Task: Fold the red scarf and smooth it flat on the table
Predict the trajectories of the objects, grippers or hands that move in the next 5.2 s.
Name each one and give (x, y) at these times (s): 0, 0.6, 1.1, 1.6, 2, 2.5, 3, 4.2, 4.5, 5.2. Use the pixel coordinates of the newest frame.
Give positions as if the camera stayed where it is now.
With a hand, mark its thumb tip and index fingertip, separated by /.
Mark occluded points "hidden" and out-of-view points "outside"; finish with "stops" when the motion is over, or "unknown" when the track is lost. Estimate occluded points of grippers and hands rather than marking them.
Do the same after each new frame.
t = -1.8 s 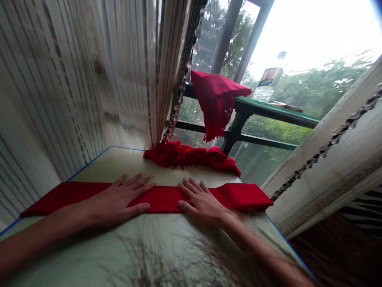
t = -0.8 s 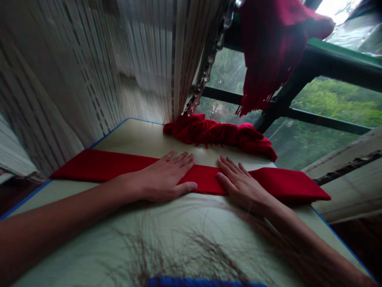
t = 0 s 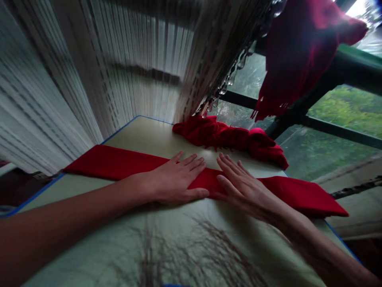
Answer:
right hand: (218, 180)/(216, 161) (220, 181)/(218, 164) (233, 174)/(229, 161) (210, 182)/(207, 162) (230, 177)/(228, 163) (215, 182)/(212, 163) (205, 184)/(205, 162) (217, 175)/(214, 158) (219, 182)/(217, 161) (221, 178)/(216, 162)

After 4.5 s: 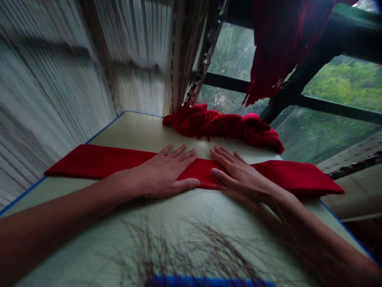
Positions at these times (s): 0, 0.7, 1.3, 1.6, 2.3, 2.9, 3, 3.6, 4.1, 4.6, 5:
right hand: (210, 171)/(209, 150) (213, 167)/(209, 152) (218, 165)/(211, 153) (218, 165)/(211, 153) (217, 164)/(211, 152) (216, 165)/(210, 152) (213, 164)/(208, 149) (219, 165)/(215, 152) (217, 165)/(211, 152) (216, 167)/(210, 153) (207, 168)/(203, 151)

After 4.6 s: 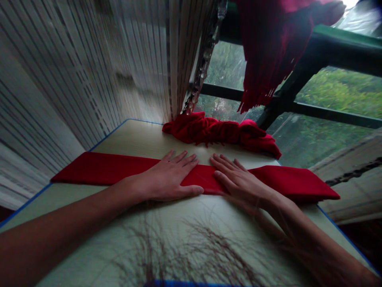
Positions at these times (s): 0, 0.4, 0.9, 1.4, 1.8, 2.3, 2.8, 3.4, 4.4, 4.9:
right hand: (213, 173)/(208, 159) (205, 174)/(201, 157) (204, 174)/(199, 158) (203, 173)/(199, 157) (212, 169)/(207, 154) (216, 167)/(212, 154) (213, 171)/(209, 155) (207, 174)/(204, 154) (203, 181)/(200, 157) (202, 179)/(199, 158)

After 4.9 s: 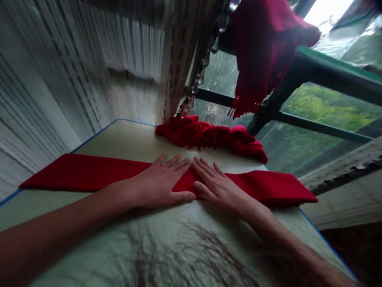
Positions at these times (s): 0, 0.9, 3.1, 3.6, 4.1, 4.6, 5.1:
folded red scarf: (182, 183) (188, 183) stops

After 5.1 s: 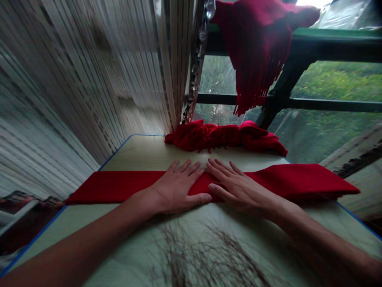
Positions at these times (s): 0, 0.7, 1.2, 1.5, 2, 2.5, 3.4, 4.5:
left hand: (213, 199)/(205, 168) (213, 199)/(203, 166) (207, 193)/(202, 167) (193, 174)/(197, 166) (175, 154)/(178, 154) (174, 162)/(167, 168) (197, 181)/(195, 181) (197, 197)/(199, 182)
right hand: (209, 187)/(207, 164) (208, 191)/(205, 168) (207, 190)/(205, 165) (216, 179)/(211, 159) (216, 181)/(210, 164) (224, 166)/(231, 176) (230, 163)/(241, 170) (223, 191)/(221, 186)

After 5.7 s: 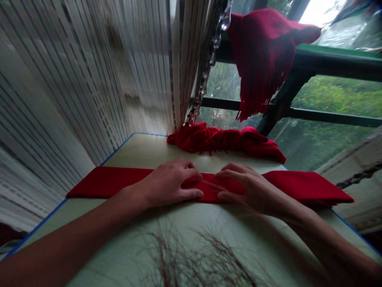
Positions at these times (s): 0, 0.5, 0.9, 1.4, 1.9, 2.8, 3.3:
left hand: (202, 195)/(201, 182) (196, 200)/(198, 181) (198, 196)/(197, 181) (198, 196)/(198, 180) (200, 195)/(200, 182) (196, 193)/(197, 182) (206, 190)/(207, 171)
right hand: (218, 195)/(216, 181) (228, 195)/(225, 183) (223, 195)/(220, 183) (222, 195)/(220, 183) (222, 196)/(219, 183) (224, 196)/(220, 185) (212, 195)/(206, 168)

